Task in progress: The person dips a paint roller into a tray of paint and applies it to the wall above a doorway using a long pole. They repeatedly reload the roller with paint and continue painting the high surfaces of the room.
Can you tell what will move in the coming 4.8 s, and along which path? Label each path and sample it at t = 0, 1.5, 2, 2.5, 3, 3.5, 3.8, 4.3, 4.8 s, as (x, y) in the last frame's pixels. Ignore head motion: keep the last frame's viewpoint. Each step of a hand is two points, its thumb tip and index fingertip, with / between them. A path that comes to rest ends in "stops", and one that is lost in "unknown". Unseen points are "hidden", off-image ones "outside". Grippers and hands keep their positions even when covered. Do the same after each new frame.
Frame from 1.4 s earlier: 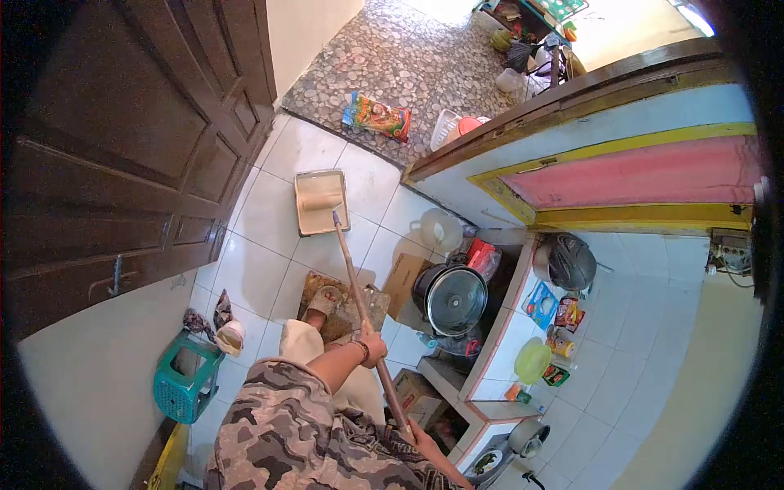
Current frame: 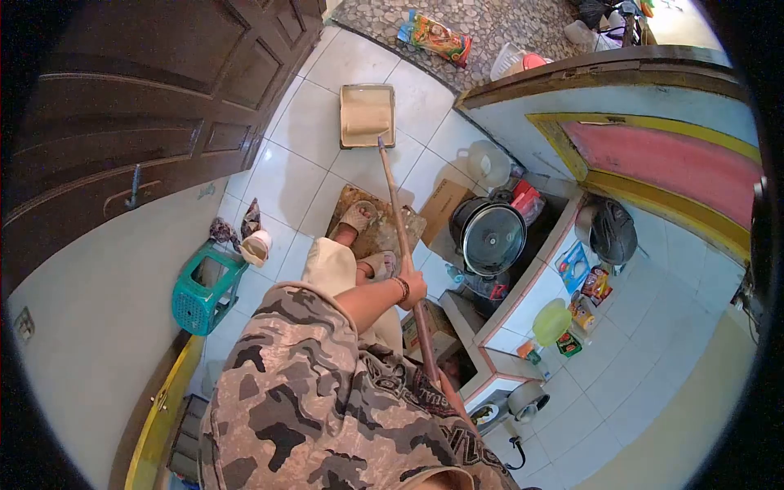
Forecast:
paint roller on a long wooden pole: (405, 255) (456, 378) (573, 456) hidden outside outside outside outside outside
left hand: (404, 302)/(410, 301) (455, 335)/(449, 336) unknown
right hand: (427, 386)/(437, 362) (394, 483)/(406, 472) unknown

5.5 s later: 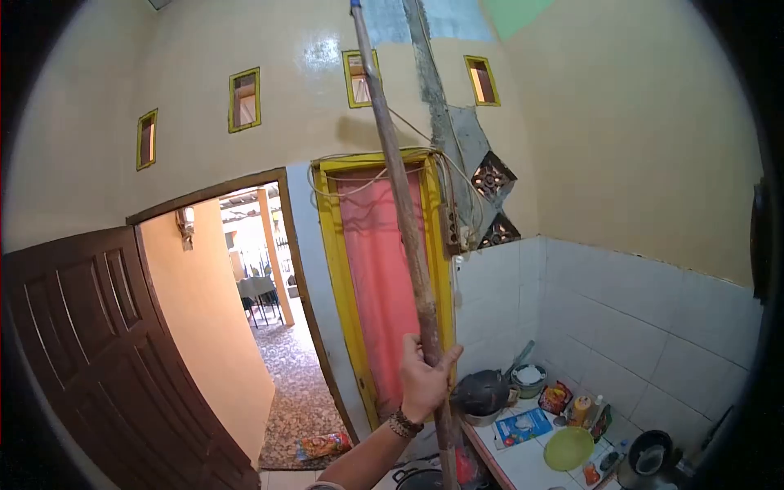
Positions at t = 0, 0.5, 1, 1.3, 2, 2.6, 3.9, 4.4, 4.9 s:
paint roller on a long wooden pole: (394, 300) (445, 237) (445, 227) (445, 222) (447, 228) (464, 208) (485, 159) (479, 194) (475, 165)

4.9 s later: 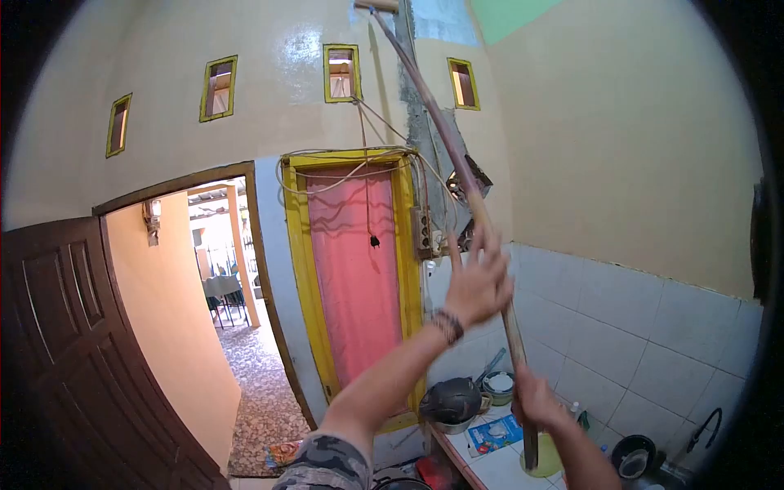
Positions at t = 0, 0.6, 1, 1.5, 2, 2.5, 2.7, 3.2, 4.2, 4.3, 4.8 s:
paint roller on a long wooden pole: (458, 159) (448, 117) (451, 224) (454, 253) (446, 250) (445, 185) (445, 129) (430, 221) (418, 227) (421, 235) (446, 207)
left hand: (508, 280)/(503, 258) (501, 231)/(492, 205) (502, 403)/(499, 377) (508, 404)/(477, 367) (493, 388)/(465, 359) (497, 288)/(469, 263) (503, 212)/(470, 191) (479, 361)/(448, 335) (448, 403)/(450, 386) (447, 400)/(463, 383) (493, 366)/(489, 351)
right hand: (522, 369)/(516, 396) (509, 292)/(507, 333) (498, 454)/(492, 472) outside outside (514, 428)/(509, 449) (533, 337)/(529, 375) (475, 449)/(473, 462) (452, 468)/(448, 482) (453, 479)/outside outside

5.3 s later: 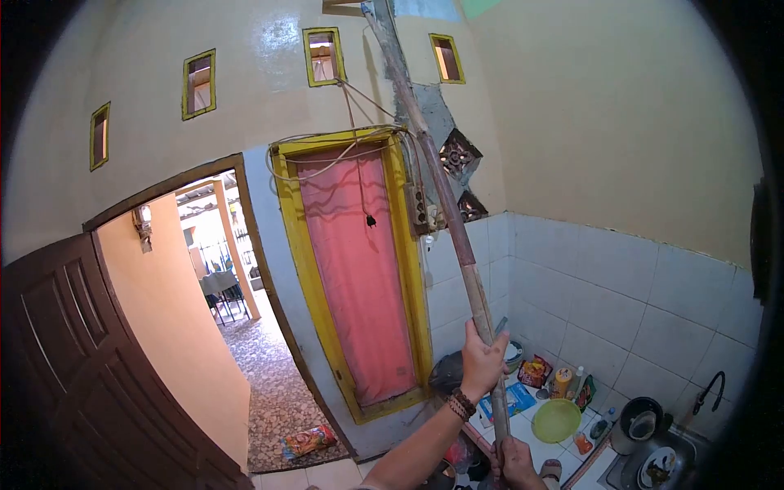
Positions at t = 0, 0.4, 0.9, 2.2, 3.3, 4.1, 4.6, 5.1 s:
paint roller on a long wooden pole: (448, 205) (463, 224) (472, 189) (474, 167) (476, 244) (456, 242) (481, 214) (482, 137)
left hand: (509, 330)/(491, 326) (517, 338)/(501, 337) (523, 285)/(501, 279) (546, 333)/(540, 304) (537, 417)/(518, 383) (507, 400)/(479, 367) (545, 361)/(510, 331) (548, 312)/(527, 293)
right hand: (508, 436)/(496, 452) (521, 430)/(508, 452) (535, 386)/(526, 410) (549, 368)/(539, 392) (532, 448)/(517, 469) (509, 456)/(500, 472) (549, 425)/(539, 451) (561, 323)/(555, 357)

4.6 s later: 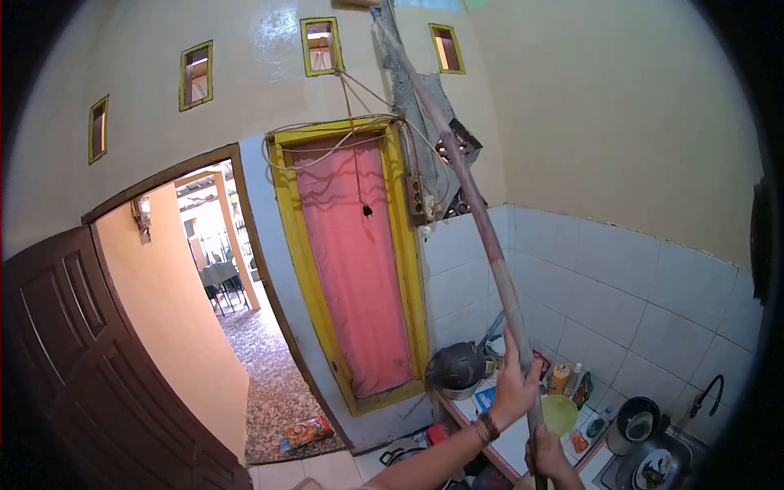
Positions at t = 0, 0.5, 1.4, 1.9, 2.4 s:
paint roller on a long wooden pole: (475, 202) (477, 123) (299, 144) (290, 137) (305, 150)
left hand: (540, 358)/(504, 326) (544, 307)/(522, 286) (385, 443)/(386, 419) (347, 458)/(354, 442) (349, 465)/(360, 456)
right hand: (542, 425)/(532, 451) (557, 318)/(550, 354) (363, 391)/(371, 385) (344, 385)/(348, 380) (368, 431)/(373, 423)

